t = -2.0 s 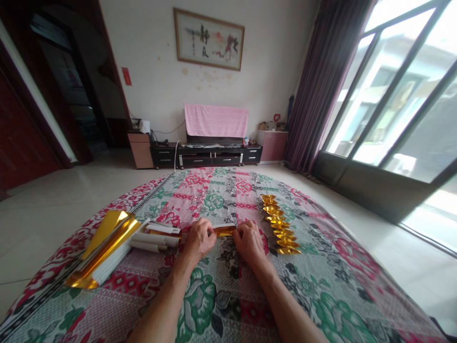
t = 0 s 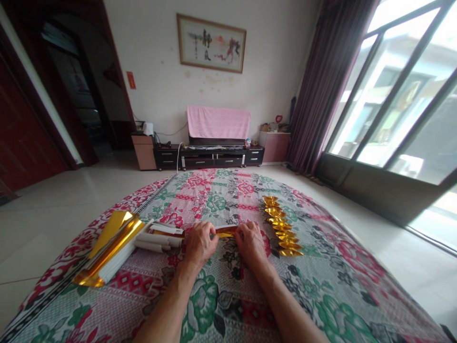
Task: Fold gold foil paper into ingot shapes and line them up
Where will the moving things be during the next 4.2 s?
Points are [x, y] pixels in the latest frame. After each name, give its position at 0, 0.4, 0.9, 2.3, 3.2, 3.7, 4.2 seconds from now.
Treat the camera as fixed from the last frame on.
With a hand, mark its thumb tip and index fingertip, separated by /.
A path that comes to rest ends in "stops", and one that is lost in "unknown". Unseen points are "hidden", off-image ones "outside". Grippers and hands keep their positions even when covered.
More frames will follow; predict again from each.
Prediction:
left hand: [214, 234]/[214, 234] [217, 236]/[224, 235] [217, 237]/[224, 236] [223, 233]/[223, 236] [227, 231]/[226, 231] stops
right hand: [239, 231]/[237, 235] [239, 231]/[238, 235] [243, 231]/[239, 232] [240, 229]/[236, 220] [245, 236]/[235, 223] [246, 235]/[236, 228] [243, 237]/[231, 233]

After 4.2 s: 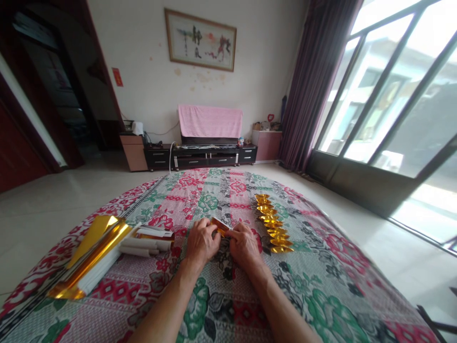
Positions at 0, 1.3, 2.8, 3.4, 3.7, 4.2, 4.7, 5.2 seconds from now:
small gold foil sheet with white backing: [221, 227] [221, 226] [222, 227] [221, 227] [219, 226] [221, 223] [220, 218] [218, 218]
left hand: [218, 232]/[218, 230] [218, 230]/[217, 228] [211, 225]/[211, 223] [211, 226]/[211, 223] [212, 225]/[211, 224] [210, 218]/[212, 227] [219, 216]/[218, 214] [217, 221]/[214, 211]
right hand: [234, 236]/[222, 233] [232, 239]/[219, 233] [232, 239]/[222, 235] [236, 236]/[228, 236] [230, 232]/[228, 230] [232, 227]/[229, 229] [225, 230]/[222, 231] [220, 238]/[216, 236]

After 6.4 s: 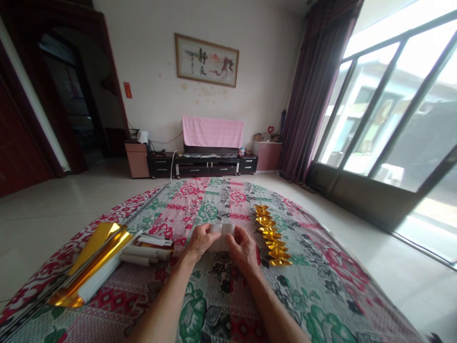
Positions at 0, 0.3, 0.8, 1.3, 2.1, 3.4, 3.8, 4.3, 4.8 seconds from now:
left hand: [220, 233]/[221, 230] [223, 234]/[224, 232] [223, 233]/[224, 232] [223, 234]/[223, 233] [227, 232]/[228, 229] [214, 237]/[219, 226] [215, 239]/[223, 231] [211, 239]/[218, 231] [207, 240]/[215, 241]
right hand: [229, 234]/[230, 228] [231, 235]/[233, 228] [233, 235]/[234, 232] [228, 235]/[230, 233] [230, 236]/[227, 232] [233, 238]/[231, 239] [233, 238]/[232, 235] [224, 243]/[220, 247] [224, 243]/[219, 247]

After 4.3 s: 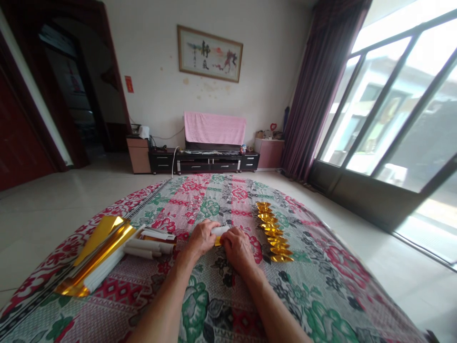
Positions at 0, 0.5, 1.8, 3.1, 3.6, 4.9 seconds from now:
left hand: [213, 234]/[221, 226] [210, 236]/[217, 237] stops
right hand: [226, 238]/[222, 242] [226, 239]/[222, 242] [223, 241]/[222, 243] [236, 236]/[230, 235] [232, 237]/[229, 239] [227, 240]/[229, 239]

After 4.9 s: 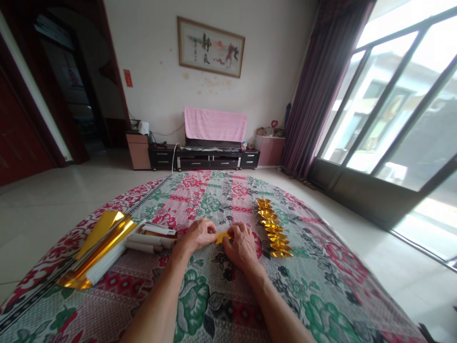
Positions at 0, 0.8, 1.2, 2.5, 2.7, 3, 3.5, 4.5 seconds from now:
right hand: [227, 236]/[229, 235] [223, 246]/[218, 244] [219, 242]/[216, 242] [224, 236]/[224, 241] [224, 236]/[224, 241] stops

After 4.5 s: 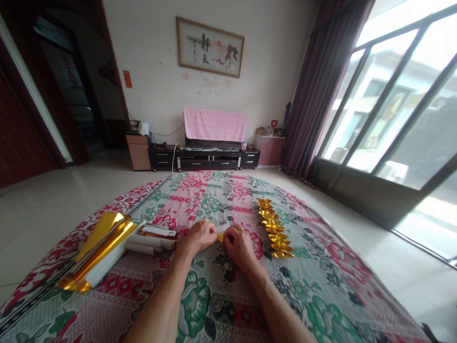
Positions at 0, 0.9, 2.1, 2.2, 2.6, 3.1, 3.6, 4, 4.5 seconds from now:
left hand: [212, 233]/[213, 237] [212, 232]/[212, 238] [213, 234]/[215, 232] [213, 234]/[215, 232] [212, 235]/[215, 232] [213, 233]/[216, 234] [216, 232]/[216, 232] [212, 227]/[215, 227] [218, 232]/[221, 233]

